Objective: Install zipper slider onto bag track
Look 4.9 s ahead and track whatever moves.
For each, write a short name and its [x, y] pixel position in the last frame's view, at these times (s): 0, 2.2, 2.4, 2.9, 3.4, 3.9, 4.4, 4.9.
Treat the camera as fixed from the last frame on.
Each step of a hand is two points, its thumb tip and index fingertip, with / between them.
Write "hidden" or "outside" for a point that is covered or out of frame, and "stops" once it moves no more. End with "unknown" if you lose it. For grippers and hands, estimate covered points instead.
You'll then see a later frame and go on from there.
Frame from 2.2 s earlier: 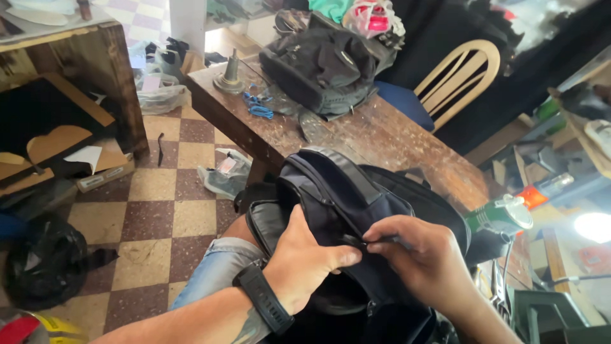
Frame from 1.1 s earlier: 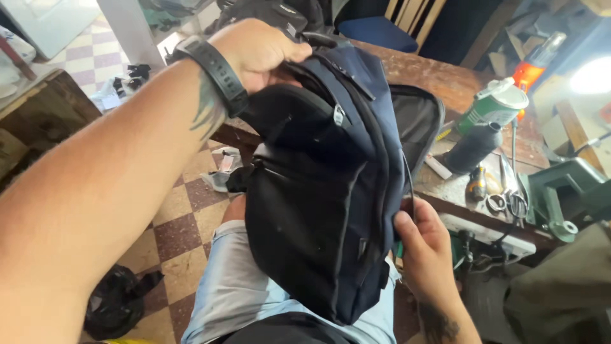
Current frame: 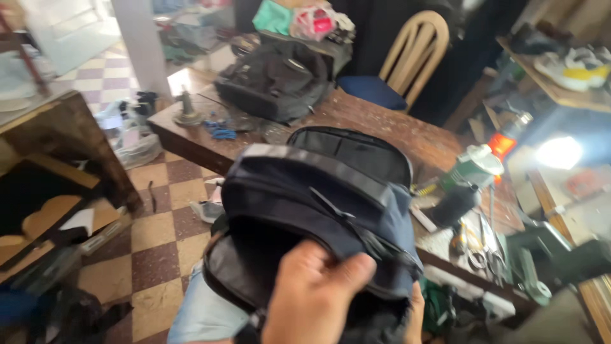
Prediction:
navy and black backpack: [320, 239] [322, 214] [312, 207] [304, 228] [314, 240] [314, 260] [321, 264] [318, 259]
left hand: [371, 263]/[366, 254] [275, 224]/[277, 219] [249, 221]/[258, 225] [210, 242]/[216, 242] [300, 264]/[315, 226] [312, 240]/[313, 239] [298, 219]/[313, 216] [265, 205]/[292, 209]

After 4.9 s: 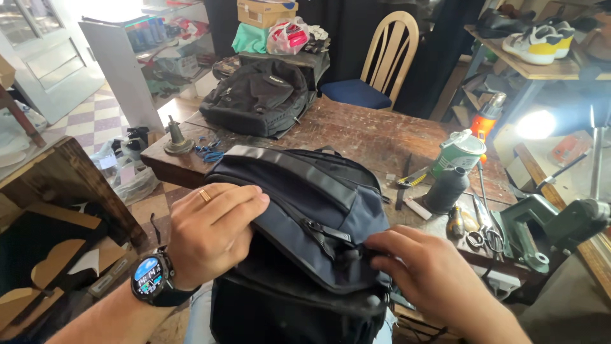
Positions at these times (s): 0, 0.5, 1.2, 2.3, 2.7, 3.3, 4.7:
navy and black backpack: [301, 244] [316, 252] [332, 255] [320, 267] [335, 261] [338, 258] [322, 246]
left hand: [240, 202]/[265, 200] [351, 278]/[354, 239] [346, 170]/[330, 189] [315, 164]/[281, 177] [336, 181]/[305, 192] [336, 174]/[330, 179] [303, 218]/[295, 215]
right hand: [374, 261]/[367, 243] [386, 227]/[374, 220] [369, 192]/[363, 196] outside outside outside/[404, 340] [379, 259]/[376, 241]

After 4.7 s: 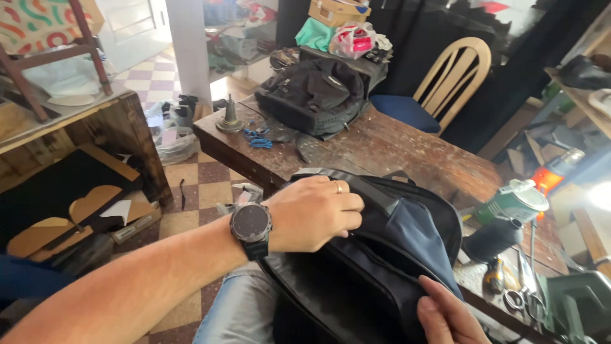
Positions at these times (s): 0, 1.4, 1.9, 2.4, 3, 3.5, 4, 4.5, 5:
navy and black backpack: [363, 268] [393, 284] [397, 285] [387, 278] [380, 275] [387, 283] [385, 282] [385, 282] [383, 287]
left hand: [350, 234]/[344, 228] [438, 266]/[421, 258] [462, 289]/[461, 267] [450, 235]/[448, 240] [435, 243]/[440, 241] [428, 224]/[430, 224] [427, 223]/[429, 225] [421, 222]/[426, 222] [421, 228]/[436, 225]
right hand: [421, 299]/[421, 279] [433, 311]/[441, 286] [430, 318]/[439, 319] [425, 294]/[416, 310] [432, 282]/[416, 288] [431, 331]/[420, 314] outside outside outside

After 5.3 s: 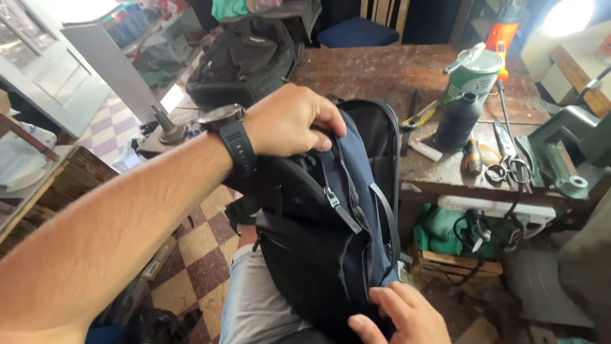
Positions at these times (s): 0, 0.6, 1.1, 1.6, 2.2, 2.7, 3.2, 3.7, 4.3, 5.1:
navy and black backpack: [325, 215] [305, 216] [304, 210] [295, 209] [292, 203] [298, 217] [300, 224] [285, 205] [288, 211] [301, 203]
left hand: [329, 147]/[344, 136] [313, 153]/[332, 138] [296, 140]/[314, 127] [291, 123]/[312, 118] [278, 111]/[307, 117] [283, 106]/[308, 114] [291, 109]/[315, 106] [319, 251]/[330, 242] [343, 255]/[331, 228] [345, 258]/[351, 253]
right hand: [352, 316]/[370, 299] [321, 312]/[349, 318] [335, 254]/[337, 223] [314, 249]/[306, 227] [330, 142]/[351, 165] [323, 196]/[341, 206] [332, 180]/[336, 179] [343, 185]/[339, 176] [333, 191]/[340, 173] [357, 309]/[385, 292]

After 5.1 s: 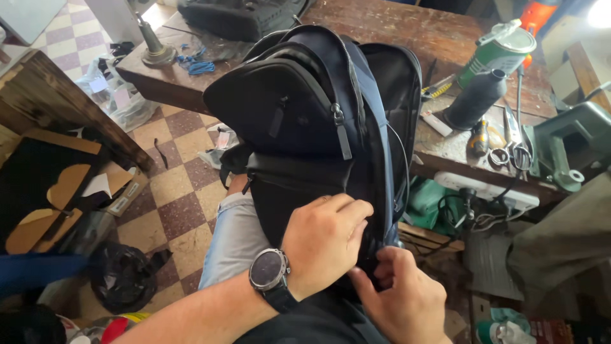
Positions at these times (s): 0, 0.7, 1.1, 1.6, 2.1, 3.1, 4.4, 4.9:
navy and black backpack: [315, 158] [319, 155] [319, 156] [316, 159] [318, 158] [317, 160] [328, 159] [332, 156]
left hand: [360, 220]/[368, 216] [370, 235]/[373, 237] [382, 287]/[360, 290] [373, 298]/[357, 303] [377, 300]/[365, 300] [373, 281]/[369, 296] [358, 290]/[348, 289] unknown
right hand: [355, 270]/[385, 257] [378, 266]/[388, 255] [379, 273]/[382, 263] [385, 254]/[381, 256] [368, 278]/[380, 261] [384, 260]/[383, 258] [367, 267]/[369, 263] unknown

